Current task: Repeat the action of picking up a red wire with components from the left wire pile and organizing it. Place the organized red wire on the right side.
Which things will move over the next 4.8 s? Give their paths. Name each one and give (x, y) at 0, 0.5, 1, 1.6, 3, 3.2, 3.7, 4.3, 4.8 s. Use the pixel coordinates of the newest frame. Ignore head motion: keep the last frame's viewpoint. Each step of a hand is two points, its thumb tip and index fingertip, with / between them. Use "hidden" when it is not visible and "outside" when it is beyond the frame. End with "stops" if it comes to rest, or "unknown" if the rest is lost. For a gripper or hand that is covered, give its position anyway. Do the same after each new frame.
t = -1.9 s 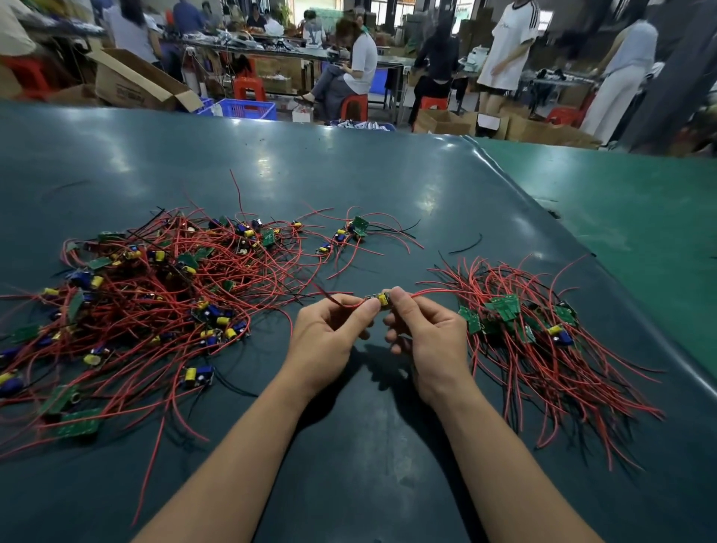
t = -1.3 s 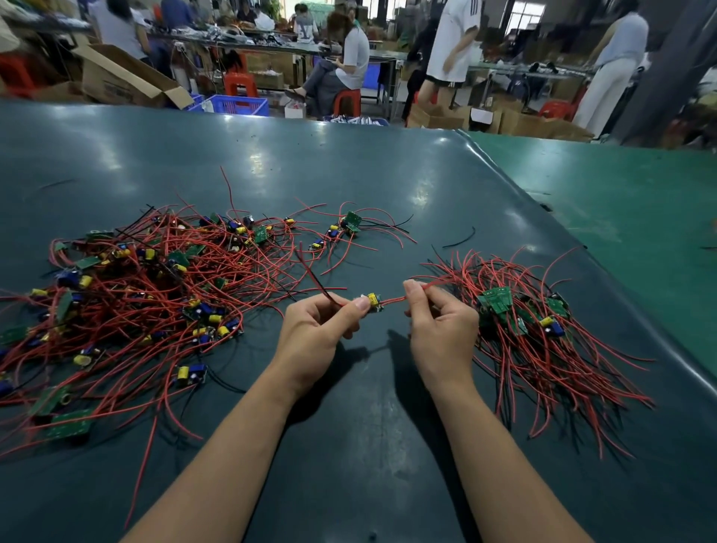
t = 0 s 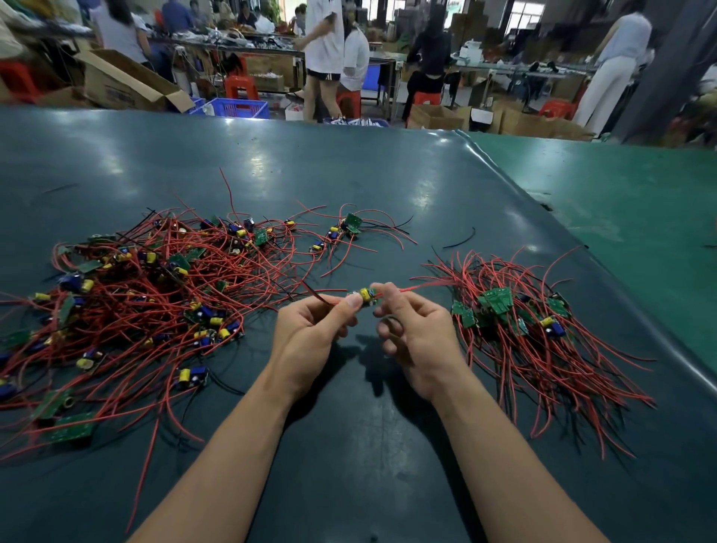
green circuit board with red wires: (367, 296) (337, 284) (346, 296) (368, 319) (358, 321) (358, 313) (352, 305) (439, 269) (507, 304)
left hand: (358, 295)/(359, 312) (328, 283)/(328, 295) (383, 308)/(354, 281) (383, 328)/(371, 310) (372, 328)/(362, 311) (364, 321)/(358, 303) (366, 312)/(354, 299) (297, 266)/(298, 252) (200, 298)/(195, 294)
right hand: (382, 286)/(371, 297) (471, 276)/(452, 279) (387, 289)/(368, 282) (451, 274)/(439, 284) (450, 273)/(443, 270) (372, 302)/(366, 302) (494, 267)/(484, 272) (442, 263)/(430, 281) (502, 289)/(467, 279)

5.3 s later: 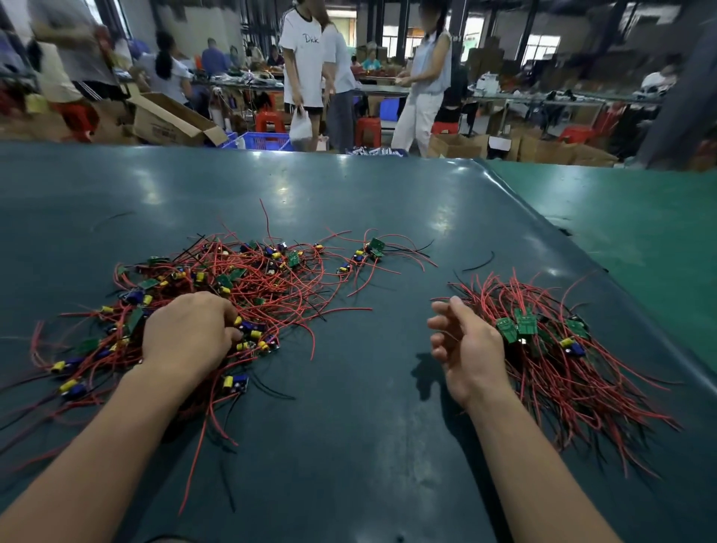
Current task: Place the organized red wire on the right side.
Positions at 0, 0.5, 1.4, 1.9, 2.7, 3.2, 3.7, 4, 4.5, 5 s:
green circuit board with red wires: hidden hidden (275, 230) (403, 301) (398, 312) (398, 307) (394, 315) stops
left hand: (243, 323)/(235, 313) (252, 325)/(239, 310) (281, 238)/(272, 220) (387, 318)/(392, 303) (388, 321)/(388, 304) (379, 313)/(371, 295) (399, 325)/(388, 305) (397, 322)/(387, 309) (396, 324)/(387, 310) (399, 323)/(393, 307)
right hand: (449, 298)/(431, 307) (430, 306)/(418, 315) (412, 313)/(402, 318) (410, 306)/(389, 311) (416, 304)/(421, 297) (422, 305)/(434, 296) (406, 309)/(406, 309) (423, 299)/(415, 307) (456, 297)/(453, 289) (487, 297)/(467, 300)

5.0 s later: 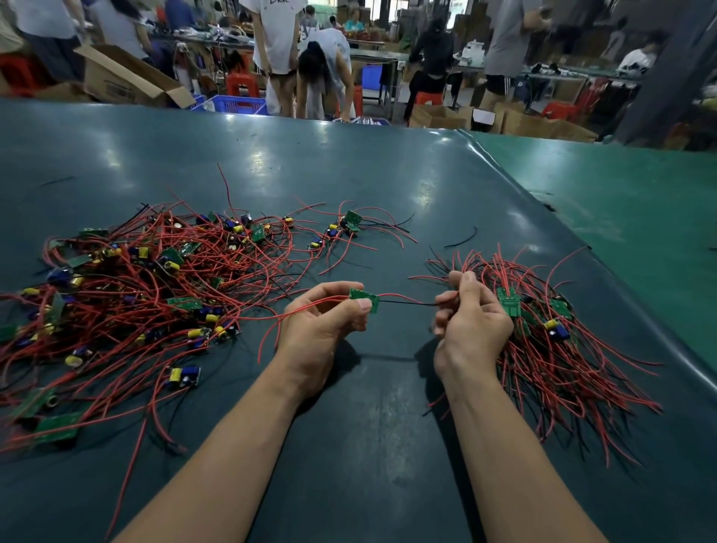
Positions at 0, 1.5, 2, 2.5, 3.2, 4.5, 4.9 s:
green circuit board with red wires: (363, 300) (374, 327) (378, 341) (374, 355) (379, 334) (378, 297) (350, 290)
left hand: (371, 305)/(365, 288) (383, 312)/(374, 324) (387, 328)/(367, 335) (389, 339)/(370, 342) (385, 319)/(374, 332) (379, 307)/(374, 294) (354, 294)/(349, 281)
right hand: (468, 275)/(447, 279) (387, 288)/(372, 294) (402, 288)/(406, 266) (421, 281)/(423, 267) (388, 287)/(391, 295) (381, 286)/(376, 298) (420, 277)/(398, 274)

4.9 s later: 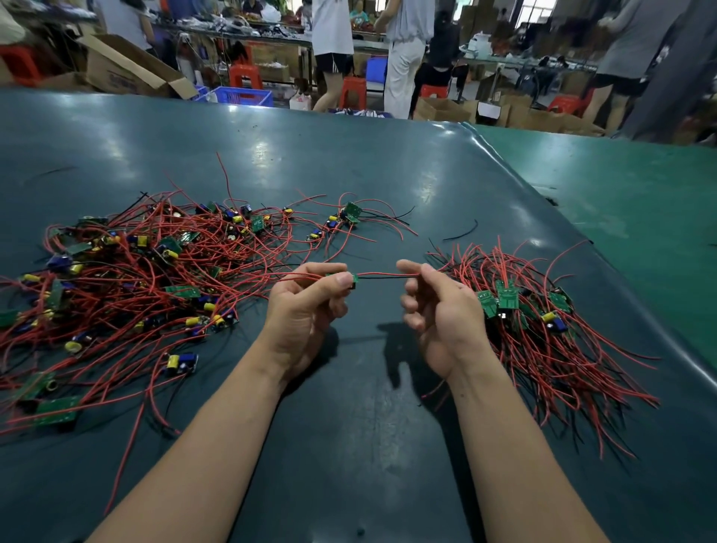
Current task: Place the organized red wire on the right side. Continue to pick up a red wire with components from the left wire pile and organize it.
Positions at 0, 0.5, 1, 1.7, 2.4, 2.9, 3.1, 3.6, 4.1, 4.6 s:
green circuit board with red wires: (348, 281) (338, 270) (355, 303) (482, 284) stops
green circuit board with red wires: hidden hidden hidden hidden (181, 240) (189, 248) (199, 128) (357, 287) (356, 291) (359, 283)
left hand: (352, 284)/(347, 271) (323, 249)/(338, 281) (351, 258)/(341, 310) (342, 261)/(348, 308) (176, 267)/(174, 256) (209, 260)/(193, 236) (225, 128)/(204, 109) (347, 298)/(352, 283) (346, 285)/(346, 283) (349, 283)/(346, 275)
right hand: (419, 268)/(396, 265) (339, 300)/(337, 284) (340, 307)/(373, 333) (433, 261)/(385, 286) (410, 259)/(361, 302) (400, 262)/(361, 304) (399, 263)/(361, 304) (369, 282)/(368, 286) (367, 281)/(372, 288) (376, 279)/(378, 270)

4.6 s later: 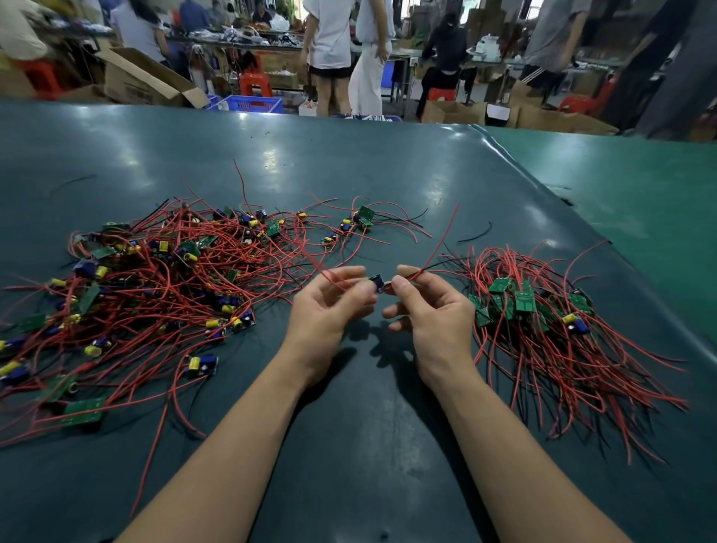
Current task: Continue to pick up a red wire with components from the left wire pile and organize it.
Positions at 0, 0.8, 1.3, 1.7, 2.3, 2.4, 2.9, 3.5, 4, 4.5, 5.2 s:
green circuit board with red wires: (376, 284) (370, 287) (373, 290) (357, 275) (367, 284) (362, 280) (295, 269) (355, 302) (382, 292) (385, 304) (387, 318)
left hand: (366, 285)/(363, 276) (373, 294)/(373, 292) (376, 297)/(376, 297) (360, 282)/(360, 283) (372, 291)/(372, 293) (366, 287)/(364, 288) (329, 253)/(303, 273) (359, 312)/(358, 281) (376, 283)/(390, 314) (383, 295)/(381, 337) (390, 308)/(383, 352)
right hand: (393, 281)/(395, 272) (437, 272)/(437, 258) (466, 270)/(461, 263) (441, 258)/(432, 268) (471, 263)/(458, 269) (470, 265)/(453, 275) (396, 270)/(395, 277) (352, 312)/(351, 274) (398, 283)/(389, 278) (421, 265)/(422, 272) (445, 263)/(457, 272)

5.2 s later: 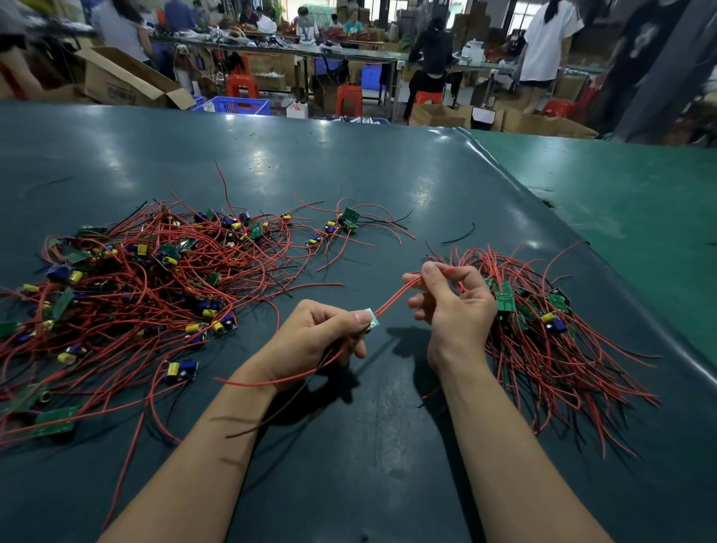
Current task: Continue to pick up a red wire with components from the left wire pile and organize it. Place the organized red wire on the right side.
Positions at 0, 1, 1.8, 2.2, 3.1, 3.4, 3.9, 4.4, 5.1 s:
green circuit board with red wires: (369, 320) (363, 310) (341, 282) (362, 302) (503, 290) (496, 296) stops
left hand: (371, 311)/(364, 354) (364, 299)/(368, 338) (338, 276)/(363, 300) (355, 298)/(381, 297) (271, 264)/(300, 283) (325, 280)/(330, 300) (230, 289)/(226, 289) (205, 194)/(193, 178) (221, 272)/(178, 255)
right hand: (426, 265)/(438, 274) (427, 272)/(408, 270) (369, 280)/(367, 295) (364, 297)/(365, 303) (469, 279)/(478, 287) (401, 276)/(397, 280) (413, 288)/(406, 292) (406, 289)/(399, 293) (401, 291)/(395, 295)

